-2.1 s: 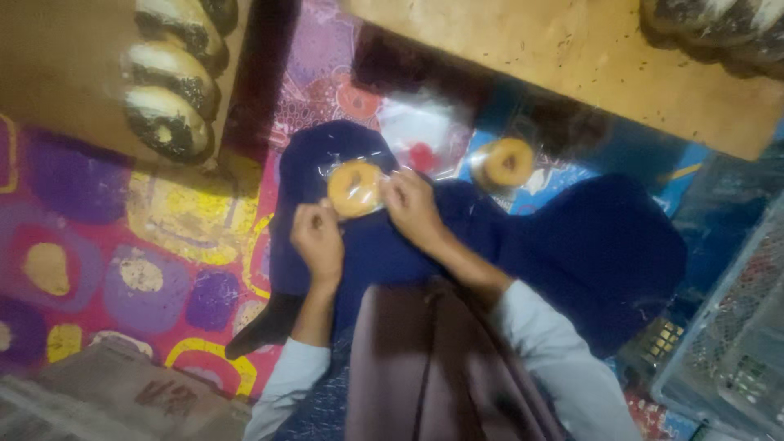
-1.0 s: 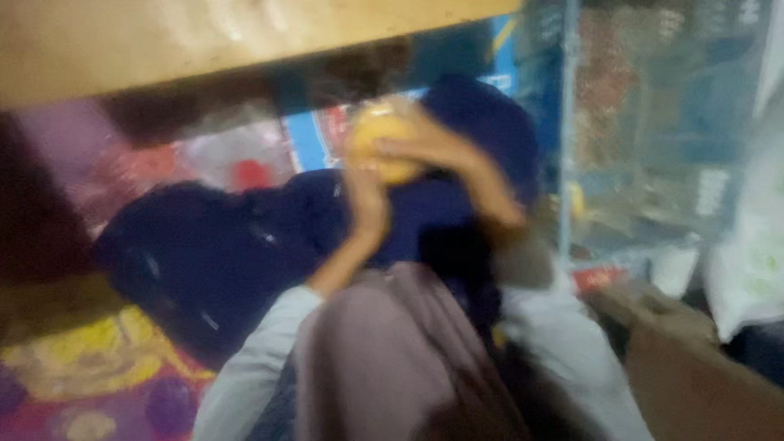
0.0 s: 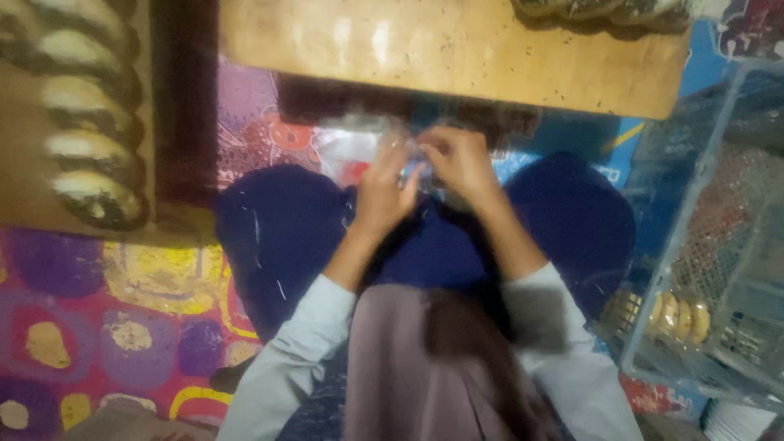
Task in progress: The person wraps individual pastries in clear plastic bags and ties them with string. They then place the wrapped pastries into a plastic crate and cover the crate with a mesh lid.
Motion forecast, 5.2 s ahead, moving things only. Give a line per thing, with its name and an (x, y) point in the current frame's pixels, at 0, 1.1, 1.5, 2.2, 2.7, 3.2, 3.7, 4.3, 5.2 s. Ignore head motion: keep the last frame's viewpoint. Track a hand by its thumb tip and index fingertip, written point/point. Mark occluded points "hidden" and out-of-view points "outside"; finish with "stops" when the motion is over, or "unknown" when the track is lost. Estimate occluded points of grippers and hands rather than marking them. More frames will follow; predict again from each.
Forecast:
chocolate and cheese topped donut: hidden outside (448, 35) (313, 151) (280, 250) (286, 221) (257, 208) (409, 161) hidden
clear plastic bag with red logo: (412, 162) (403, 20) (414, 3) (307, 147) (277, 246) (285, 218) (258, 211) (409, 161) hidden
clear plastic bag with red logo: hidden hidden hidden hidden hidden hidden hidden (338, 153) (432, 126)
left hand: (406, 172)/(404, 143) outside (384, 6)/outside (325, 190)/(302, 168) (245, 242)/(244, 228) (236, 254)/(229, 242) (217, 248)/(226, 253) (341, 163)/(332, 148) (425, 138)/(425, 124)
right hand: (423, 150)/(421, 137) (529, 38)/outside (442, 70)/(479, 2) (316, 173)/(309, 139) (255, 258)/(226, 247) (291, 242)/(286, 203) (265, 201)/(285, 214) (399, 151)/(404, 147) (428, 135)/(425, 100)

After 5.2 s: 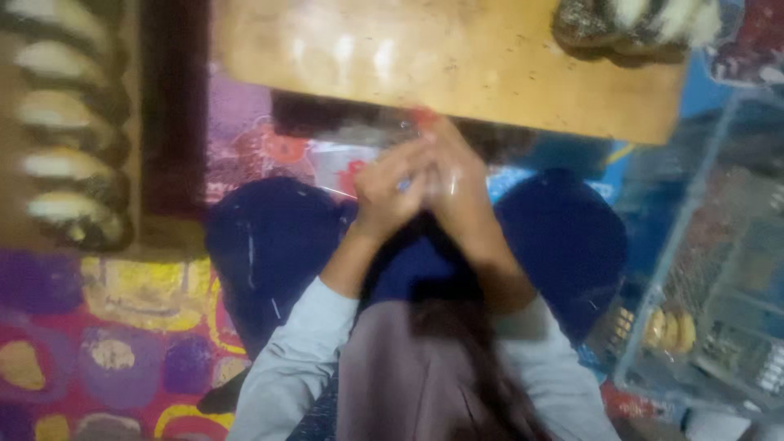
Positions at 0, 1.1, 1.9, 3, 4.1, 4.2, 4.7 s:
chocolate and cheese topped donut: (595, 17) (459, 84) (304, 209) (246, 277) (216, 288) (250, 271) (218, 267)
clear plastic bag with red logo: (431, 149) (477, 26) (244, 254) (191, 304) (180, 302) (214, 287) (199, 280)
left hand: (424, 161)/(425, 148) (387, 47)/(430, 3) (301, 230)/(300, 217) (229, 257)/(236, 242) (219, 277)/(219, 261) (226, 282)/(220, 267) (230, 277)/(235, 282)
right hand: (427, 158)/(424, 123) (454, 124)/(501, 53) (333, 207)/(329, 181) (264, 244)/(275, 234) (314, 231)/(304, 185) (295, 276)/(291, 222) (280, 241)/(285, 240)

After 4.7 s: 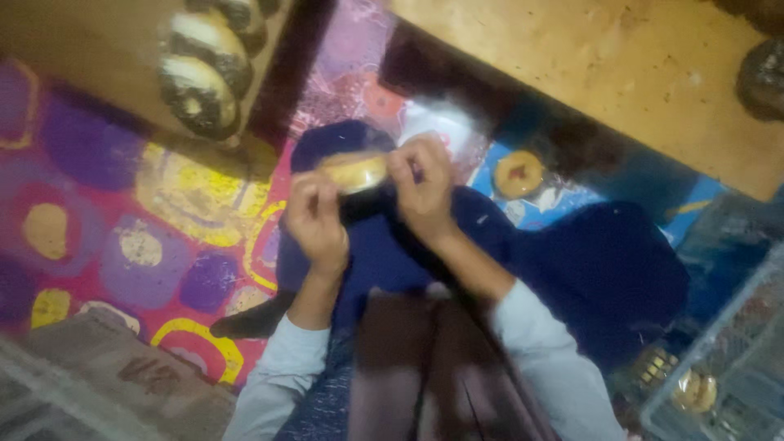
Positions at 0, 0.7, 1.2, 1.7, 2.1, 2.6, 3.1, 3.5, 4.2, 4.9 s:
chocolate and cheese topped donut: (518, 175) (518, 175) (620, 212) (756, 415) (737, 401) stops
chocolate and cheese topped donut: (355, 173) (507, 168) (617, 201) (747, 404) (731, 387) stops
chocolate and cheese topped donut: (764, 80) (764, 80) (764, 80) (764, 80) (764, 80) (764, 80) (741, 70) (605, 103) (529, 79) (385, 202)
clear plastic bag with red logo: (518, 175) (518, 175) (620, 212) (756, 415) (737, 401) stops
clear plastic bag with red logo: (355, 173) (507, 168) (617, 201) (747, 404) (731, 387) stops
clear plastic bag with red logo: hidden hidden hidden (449, 129) (526, 136) (624, 100) (640, 48) (646, 43) (545, 71) (378, 196)
left hand: (332, 195)/(332, 202) (448, 176)/(439, 161) (523, 161)/(521, 172) (446, 81)/(433, 72) (517, 132)/(512, 127) (606, 153)/(623, 142) outside/(636, 8) (591, 2)/outside (549, 183)/(557, 104) (366, 180)/(369, 172)
right hand: (395, 174)/(393, 177) (506, 160)/(521, 140) (632, 218)/(630, 197) (758, 360)/(778, 366) (547, 144)/(556, 113) (606, 136)/(652, 86) (752, 102)/outside (632, 116)/(708, 76) (554, 105)/(581, 51) (375, 183)/(365, 155)

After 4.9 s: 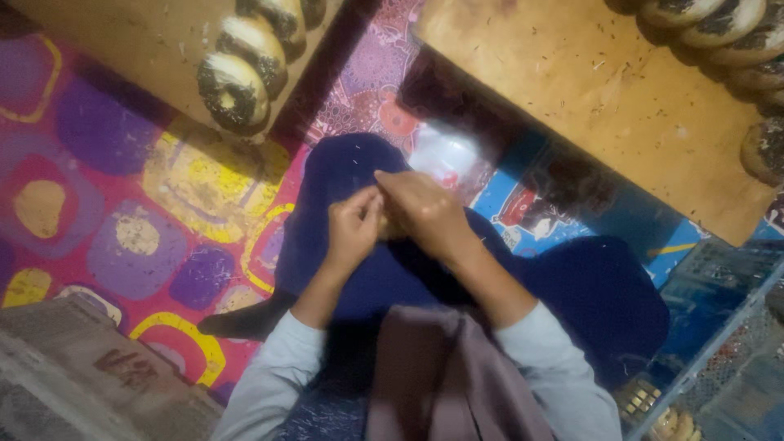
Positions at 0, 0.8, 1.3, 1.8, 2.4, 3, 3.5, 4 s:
chocolate and cheese topped donut: (392, 220) (388, 195) (451, 162) (444, 186) (357, 147) (521, 188) (541, 183) hidden
clear plastic bag with red logo: (390, 213) (384, 196) (447, 166) (440, 181) (356, 151) (520, 188) (541, 183) hidden
clear plastic bag with red logo: hidden hidden hidden hidden hidden (461, 154) (465, 144) (455, 80)
left hand: (378, 197)/(382, 190) (350, 199)/(359, 204) (443, 163)/(424, 152) (435, 140)/(446, 142) (313, 171)/(316, 188) (448, 150)/(451, 126) (451, 109)/(441, 70) (447, 57)/(430, 12)
right hand: (391, 199)/(384, 172) (417, 181)/(415, 185) (462, 184)/(465, 188) (472, 168)/(479, 158) (395, 163)/(399, 177) (538, 176)/(540, 181) (489, 125)/(486, 108) (443, 111)/(442, 86)

